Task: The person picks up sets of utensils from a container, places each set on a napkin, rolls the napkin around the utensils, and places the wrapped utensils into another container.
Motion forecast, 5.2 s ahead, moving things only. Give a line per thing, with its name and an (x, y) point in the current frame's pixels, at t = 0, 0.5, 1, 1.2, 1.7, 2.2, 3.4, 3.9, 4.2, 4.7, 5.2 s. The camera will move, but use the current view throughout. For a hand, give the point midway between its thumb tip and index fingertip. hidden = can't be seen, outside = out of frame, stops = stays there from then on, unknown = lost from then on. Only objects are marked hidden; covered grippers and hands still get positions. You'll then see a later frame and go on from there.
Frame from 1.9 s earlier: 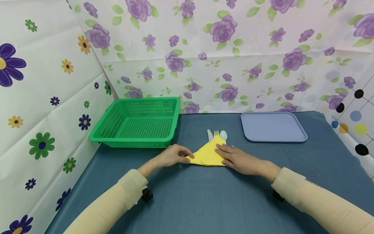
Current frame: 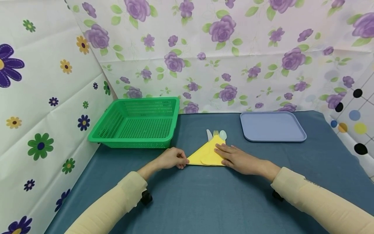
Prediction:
left hand: (186, 161) (187, 158) (189, 155) (191, 156) (189, 160) (192, 157) (212, 154) (217, 156) (218, 153) (217, 161) (217, 160)

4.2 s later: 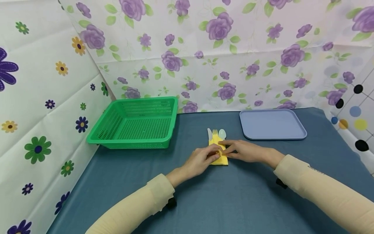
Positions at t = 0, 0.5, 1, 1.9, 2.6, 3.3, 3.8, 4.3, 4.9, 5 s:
left hand: (217, 153) (217, 161) (216, 160) (219, 159) (219, 159) (216, 156) stops

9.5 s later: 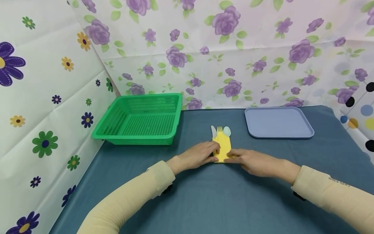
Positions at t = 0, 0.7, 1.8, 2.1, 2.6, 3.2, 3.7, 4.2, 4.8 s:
right hand: (228, 162) (229, 161) (229, 161) (232, 161) (234, 161) (230, 152) (228, 154) stops

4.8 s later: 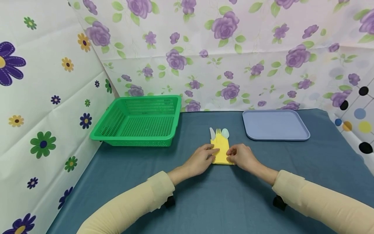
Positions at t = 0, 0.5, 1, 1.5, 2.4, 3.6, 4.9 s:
yellow napkin with plastic utensils: (221, 148) (221, 148) (221, 147) (221, 147) (221, 146) (222, 135) (218, 126)
left hand: (215, 152) (212, 147) (214, 148) (214, 147) (218, 152) (217, 137) (217, 132)
right hand: (224, 157) (224, 157) (224, 156) (224, 156) (224, 156) (225, 146) (223, 139)

